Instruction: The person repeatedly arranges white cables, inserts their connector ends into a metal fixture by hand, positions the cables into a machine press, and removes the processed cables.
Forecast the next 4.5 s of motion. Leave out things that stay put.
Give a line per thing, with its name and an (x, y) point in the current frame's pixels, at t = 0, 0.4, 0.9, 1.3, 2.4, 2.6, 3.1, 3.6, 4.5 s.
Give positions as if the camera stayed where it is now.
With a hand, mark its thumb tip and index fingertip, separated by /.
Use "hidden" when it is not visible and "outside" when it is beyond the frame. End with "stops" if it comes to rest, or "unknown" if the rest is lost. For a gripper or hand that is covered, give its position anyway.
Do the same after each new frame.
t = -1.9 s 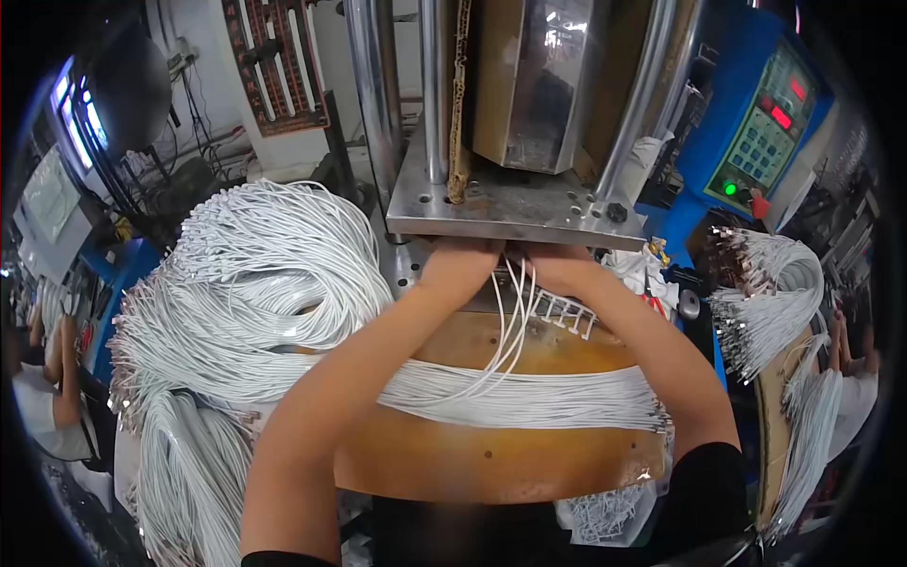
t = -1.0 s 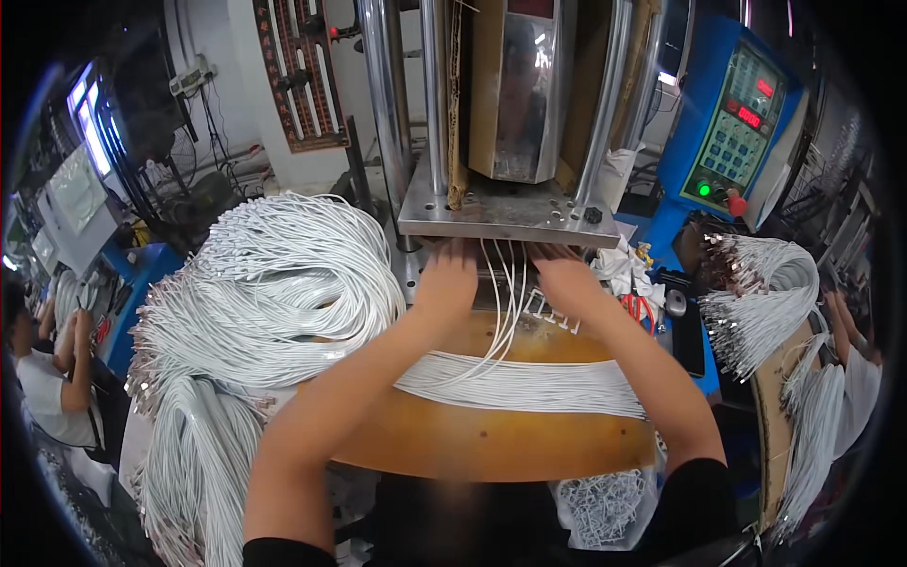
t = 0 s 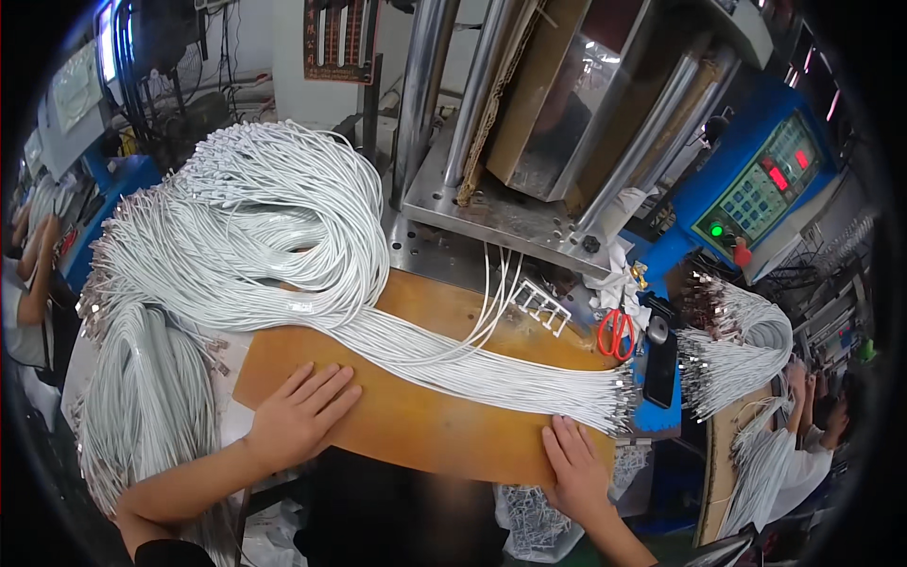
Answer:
metal fixture bar: (546, 281) (546, 281) (546, 281) (546, 281) (546, 281) (552, 300) (547, 314) (533, 308) (530, 307)
white plastic runner frame: (541, 306) (542, 300) (651, 459) hidden hidden hidden hidden hidden hidden
small bunch of white cables: hidden hidden hidden (511, 347) (491, 427) (472, 413) (487, 414) (494, 409) (501, 406)
left hand: (330, 434)/(357, 389) (539, 443)/(551, 412) (458, 371)/(438, 328) (463, 337)/(449, 335) (559, 377)/(551, 392) (549, 336)/(545, 354) (538, 352)/(535, 357) (542, 357)/(533, 363) (545, 349)/(533, 362)
right hand: (547, 472)/(548, 431) (553, 312)/(564, 290) (655, 397)/(653, 394) (563, 367)/(570, 364) (560, 367)/(558, 335) (574, 332)/(575, 308) (565, 334)/(550, 327) (561, 335)/(545, 322) (556, 341)/(545, 327)

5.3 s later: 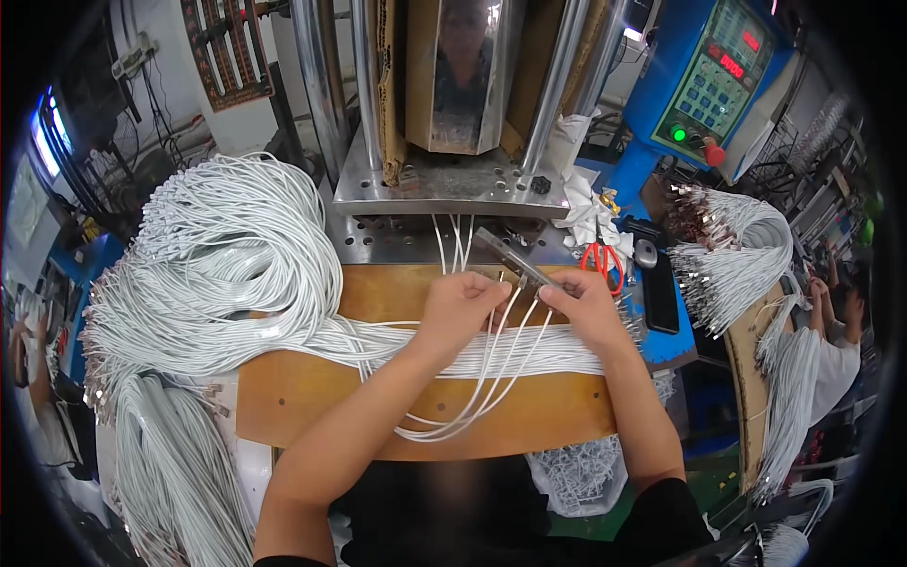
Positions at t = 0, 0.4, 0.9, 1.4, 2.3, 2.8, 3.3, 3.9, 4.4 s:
metal fixture bar: (519, 262) (514, 279) (536, 295) (536, 295) (536, 295) (538, 292) hidden hidden hidden
small bunch of white cables: (456, 252) (456, 252) (456, 252) (453, 253) (203, 209) hidden hidden hidden hidden
small bunch of white cables: (499, 366) (501, 368) (505, 368) (505, 368) (505, 368) (506, 363) (476, 275) (463, 280) (474, 282)
left hand: (503, 284)/(504, 297) (504, 293)/(507, 303) (444, 229)/(443, 223) (468, 226)/(479, 234) (195, 181)/(207, 189) (378, 216)/(375, 224) (509, 297)/(500, 290) (451, 227)/(445, 197) (480, 247)/(477, 215)
right hand: (542, 297)/(537, 291) (538, 302)/(537, 293) (542, 249)/(547, 244) (493, 182)/(496, 167) (535, 261)/(546, 257) (586, 324)/(589, 317) (518, 200)/(518, 190) (473, 204)/(474, 189) (490, 209)/(487, 187)

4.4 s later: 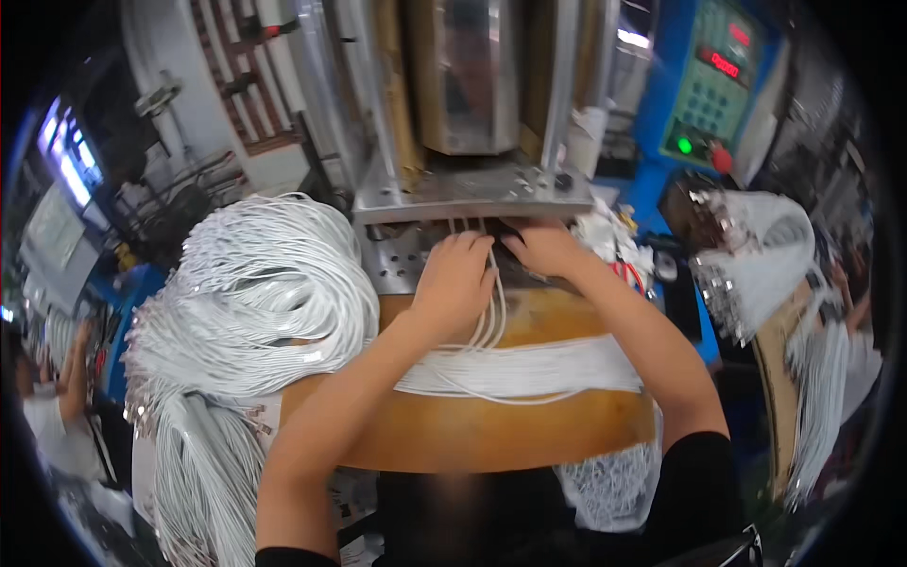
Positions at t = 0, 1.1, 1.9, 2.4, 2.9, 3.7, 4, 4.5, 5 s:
long flat bundle of white cables: (503, 371) (503, 371) (503, 371) (503, 371) (503, 371) (503, 371) (503, 371) (480, 372) (480, 357)
left hand: (494, 271)/(489, 241) (487, 232)/(492, 240) (464, 238)/(462, 221) (452, 235)/(455, 213) (440, 235)/(441, 213) (380, 462)/(389, 419) (378, 466)/(388, 420) (418, 394)/(402, 340) (393, 344)/(371, 338)
right hand: (503, 233)/(499, 212) (526, 239)/(522, 215) (508, 220)/(501, 205) (476, 227)/(472, 213) (499, 228)/(491, 207) (581, 443)/(572, 394) (581, 444)/(573, 394) (534, 398)/(545, 332) (580, 370)/(600, 318)

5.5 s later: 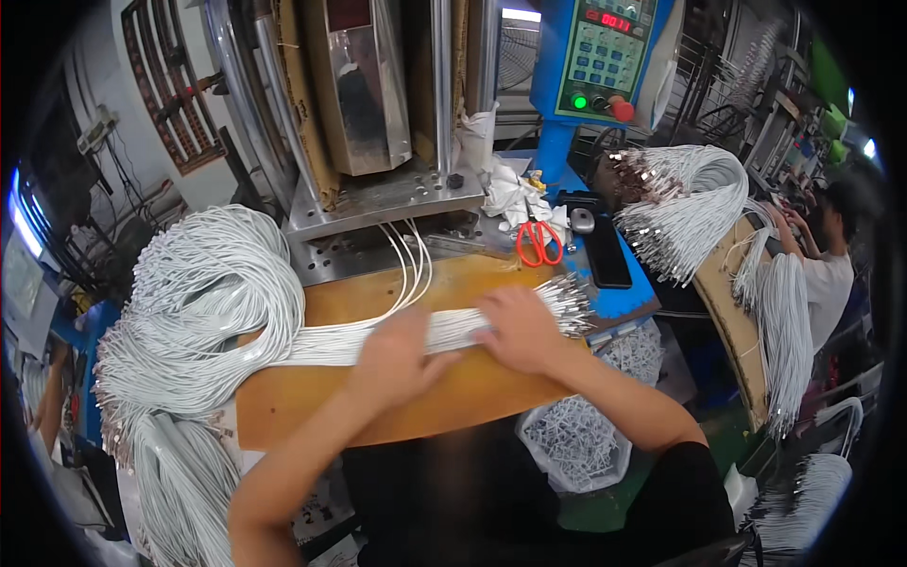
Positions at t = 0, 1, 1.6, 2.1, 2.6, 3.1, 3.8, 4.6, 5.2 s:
metal fixture bar: (465, 242) (465, 242) (465, 242) (461, 251) (443, 258) (444, 256) (456, 261) (478, 268) (468, 274)
small bunch of white cables: hidden (389, 306) (462, 374) (431, 352) (443, 373) (446, 361) (458, 349) (466, 340) (472, 352)
left hand: (453, 356)/(430, 315) (351, 307)/(352, 317) (504, 324)/(505, 343) (447, 270)/(462, 284) (472, 305)/(471, 311) (466, 294)/(466, 309) (450, 283)/(454, 301) (396, 257)/(400, 257) (411, 233)/(423, 232)
right hand: (481, 332)/(486, 302) (435, 318)/(442, 306) (511, 294)/(494, 278) (491, 258)/(477, 244) (474, 273)/(458, 276) (480, 272)/(464, 270) (479, 289)/(476, 280) (495, 279)/(499, 281) (431, 194)/(430, 184)

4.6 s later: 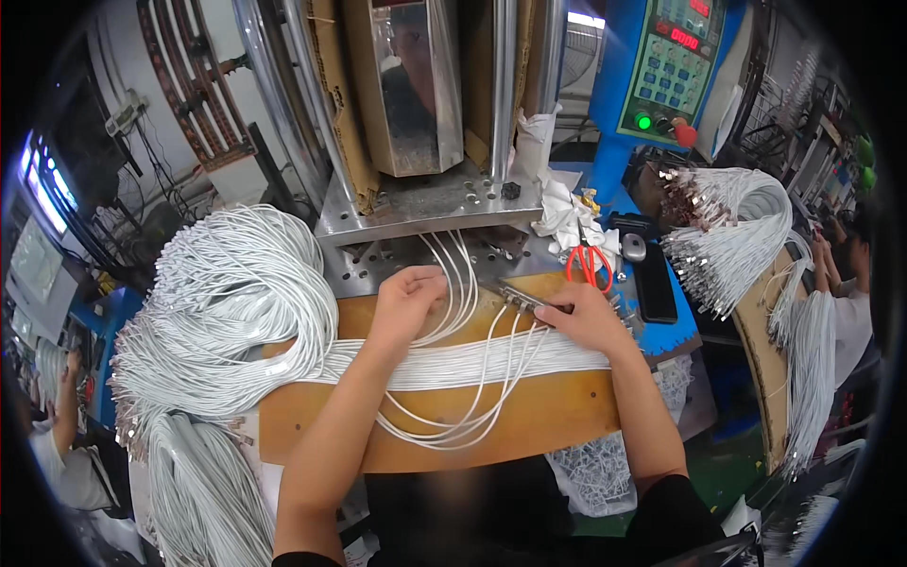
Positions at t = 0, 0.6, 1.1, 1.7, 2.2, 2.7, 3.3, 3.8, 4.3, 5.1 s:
metal fixture bar: hidden hidden (452, 237) (489, 263) stops
metal fixture bar: (530, 301) (520, 307) (520, 307) (532, 309) (477, 241) hidden hidden hidden hidden hidden
white plastic runner frame: hidden hidden (465, 247) (494, 273) (494, 273) (494, 273) (494, 273) (494, 273) (494, 273) (513, 275)
small bunch of white cables: (459, 288) (457, 281) (477, 303) hidden hidden hidden hidden hidden hidden hidden
small bunch of white cables: (507, 369) (511, 382) (511, 382) (511, 370) (486, 303) (455, 302) (448, 296) (440, 290) stops
left hand: (441, 277)/(445, 275) (458, 250)/(470, 250) (486, 304)/(494, 319) (401, 321)/(392, 307) (516, 346)/(503, 346) (461, 260)/(455, 256) (430, 240)/(426, 218) (374, 466)/(369, 415) (357, 462)/(365, 417) (519, 375)/(494, 335)
right hand: (543, 309)/(547, 309) (478, 205)/(478, 194) (487, 235)/(497, 233) (545, 275)/(559, 269) (524, 243)/(523, 236) (493, 196)/(482, 185) (450, 227)/(443, 217) (557, 453)/(535, 407) (565, 438)/(539, 402) (545, 269)/(548, 261)

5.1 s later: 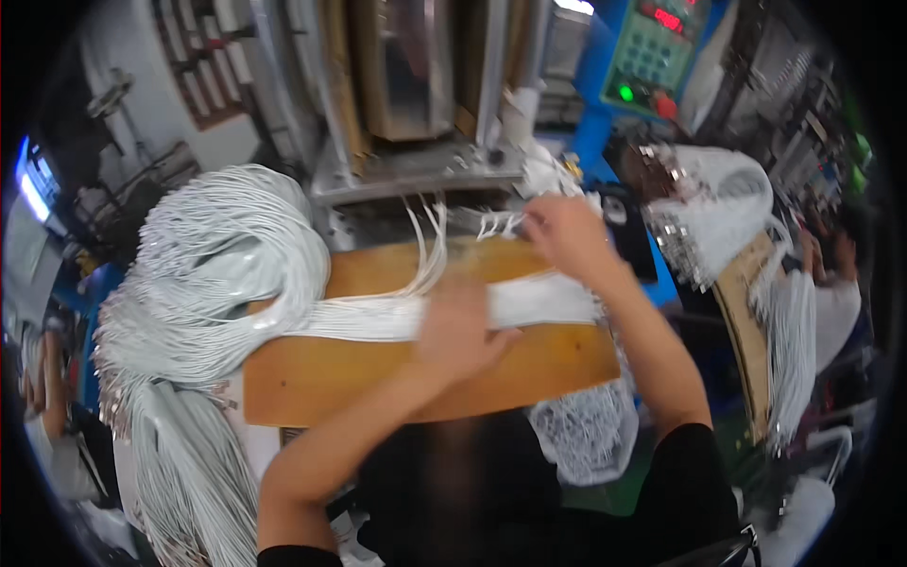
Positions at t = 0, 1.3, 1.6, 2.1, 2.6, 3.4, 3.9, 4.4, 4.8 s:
metal fixture bar: (477, 208) (477, 208) (477, 208) (486, 216) (495, 225) (480, 231) (473, 236) (486, 241) (491, 231)
small bunch of white cables: hidden (433, 268) (487, 370) (457, 344) (468, 341) (468, 347) (471, 343) (483, 340) (487, 331)
left hand: (505, 326)/(481, 285) (384, 255)/(390, 268) (532, 341)/(532, 355) (486, 248)/(497, 268) (500, 280)/(499, 285) (501, 286)/(498, 290) (497, 271)/(500, 294) (491, 273)/(488, 286) (473, 257)/(478, 267)
right hand: (530, 221)/(533, 215) (504, 298)/(505, 288) (527, 283)/(518, 268) (529, 227)/(517, 206) (522, 241)/(513, 257) (510, 250)/(491, 249) (512, 254)/(498, 259) (511, 270)/(507, 260) (515, 266)/(510, 255)

